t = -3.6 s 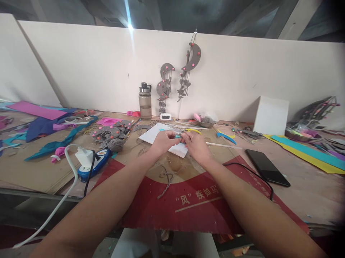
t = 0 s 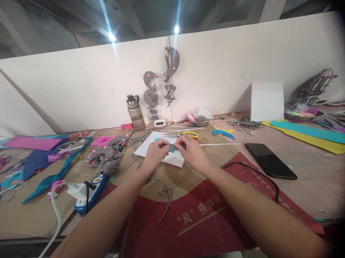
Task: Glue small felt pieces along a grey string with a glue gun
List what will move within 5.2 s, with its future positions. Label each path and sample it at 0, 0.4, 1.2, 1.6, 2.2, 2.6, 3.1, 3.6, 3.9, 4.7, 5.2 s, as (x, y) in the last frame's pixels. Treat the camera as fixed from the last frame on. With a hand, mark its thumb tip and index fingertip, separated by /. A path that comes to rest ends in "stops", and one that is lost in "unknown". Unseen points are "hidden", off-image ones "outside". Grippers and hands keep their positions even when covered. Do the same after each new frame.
teal felt flower on grey string: (172, 148) (173, 152) (172, 151) (172, 150) (173, 151) (174, 151) (172, 151) (170, 150) (171, 150) (170, 148) (156, 140)
left hand: (171, 147)/(171, 147) (172, 150)/(172, 151) (171, 150)/(170, 151) (172, 150)/(170, 151) (173, 149)/(171, 150) (173, 152)/(174, 149) (172, 149)/(172, 150) (171, 148)/(169, 149) (172, 148)/(171, 150) (169, 146)/(168, 147) (155, 138)/(154, 140)

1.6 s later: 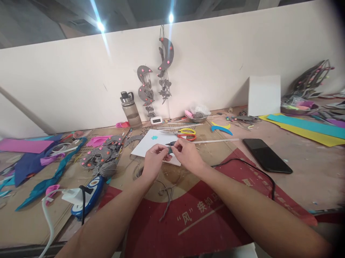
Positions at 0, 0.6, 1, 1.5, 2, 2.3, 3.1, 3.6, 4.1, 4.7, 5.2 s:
teal felt flower on grey string: (170, 150) (171, 150) (172, 151) (170, 150) (168, 150) (169, 149) (167, 147) (153, 139) (158, 140) stops
blue hot glue gun: (172, 143) (172, 143) (172, 143) (172, 143) (172, 143) (172, 143) (172, 143) (172, 143) (172, 143) (177, 145) (181, 141)
left hand: (169, 149)/(168, 150) (171, 149)/(168, 150) (171, 152)/(172, 148) (170, 149)/(170, 149) (169, 147)/(167, 149) (170, 148)/(168, 149) (166, 146)/(166, 147) (152, 137)/(151, 139) (156, 139)/(156, 140) stops
right hand: (174, 147)/(175, 151) (173, 147)/(174, 147) (173, 147)/(173, 149) (173, 147)/(174, 145) (171, 149)/(173, 151) (172, 150)/(174, 152) (172, 148)/(173, 149) (179, 140)/(180, 149) (179, 142)/(179, 144) (183, 144)/(186, 145) (185, 149)/(188, 149)

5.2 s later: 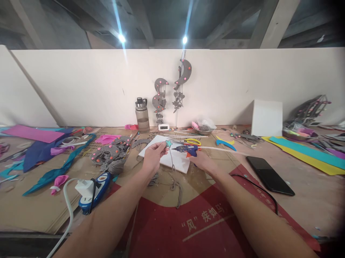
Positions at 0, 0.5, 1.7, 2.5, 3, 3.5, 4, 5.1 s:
teal felt flower on grey string: (169, 143) (164, 142) (165, 143) (166, 143) (165, 142) (173, 145) (177, 149) (179, 152)
blue hot glue gun: (188, 150) (186, 139) (182, 143) (183, 143) (191, 144) (193, 152) stops
left hand: (166, 144)/(167, 145) (163, 142)/(162, 143) (164, 142)/(163, 143) (164, 142)/(164, 143) (163, 142)/(163, 143) (171, 147)/(171, 146) (176, 149)/(176, 150) (178, 152)/(177, 153)
right hand: (191, 157)/(193, 158) (186, 150)/(185, 143) (184, 153)/(184, 150) (184, 153)/(185, 150) (188, 151)/(191, 152) (182, 150)/(186, 149) (180, 149)/(181, 153) (180, 151)/(180, 153)

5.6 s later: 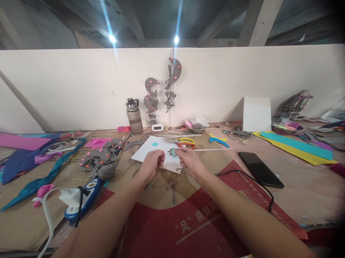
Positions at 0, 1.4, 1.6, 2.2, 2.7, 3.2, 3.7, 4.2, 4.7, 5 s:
teal felt flower on grey string: (173, 152) (168, 154) (167, 153) (162, 147) (147, 141) (156, 143) stops
blue hot glue gun: (183, 149) (183, 149) (183, 149) (183, 149) (183, 149) (182, 152) (181, 139) (174, 143) stops
left hand: (165, 152)/(166, 157) (168, 154)/(168, 155) (166, 151)/(165, 152) (161, 146)/(159, 147) (146, 141)/(145, 141) (155, 142)/(154, 143) stops
right hand: (173, 151)/(177, 154) (170, 154)/(172, 155) (171, 154)/(172, 156) (167, 161)/(166, 166) (169, 163)/(170, 171) (188, 161)/(190, 161) (181, 151)/(181, 146) (175, 154)/(175, 149) stops

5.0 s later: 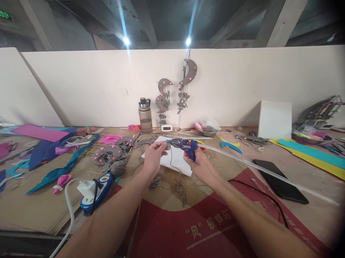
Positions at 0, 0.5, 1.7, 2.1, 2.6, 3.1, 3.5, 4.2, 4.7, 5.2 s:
teal felt flower on grey string: (168, 144) (168, 144) (179, 149) (181, 149) (183, 149) (180, 152) (182, 151) (180, 154) (182, 155) (187, 153)
blue hot glue gun: (187, 145) (186, 146) (187, 158) stops
left hand: (168, 143)/(167, 144) (168, 144)/(167, 144) (177, 150)/(176, 149) (180, 150)/(179, 150) (181, 151)/(181, 152) (180, 152)/(178, 154) (181, 151)/(180, 154) (179, 153)/(178, 155) (182, 154)/(182, 155) (171, 149)/(169, 154)
right hand: (186, 156)/(187, 153) (186, 157)/(186, 153) (178, 154)/(184, 150) (184, 152)/(184, 154) (185, 153)/(185, 157) (181, 155)/(182, 160) (182, 155)/(183, 160) (183, 154)/(184, 154) (185, 154)/(185, 156) (189, 151)/(190, 153)

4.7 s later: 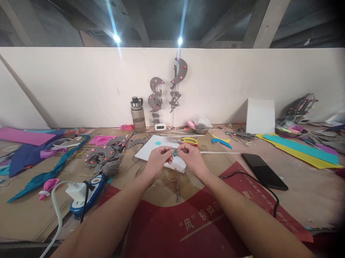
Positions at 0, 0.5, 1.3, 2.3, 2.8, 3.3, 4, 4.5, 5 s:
left hand: (174, 151)/(174, 152) (163, 147)/(162, 151) (162, 150)/(163, 156) (167, 149)/(164, 148) (162, 149)/(160, 148) (160, 147)/(158, 147) (161, 148)/(159, 147) (161, 148)/(160, 148) (164, 148)/(160, 149)

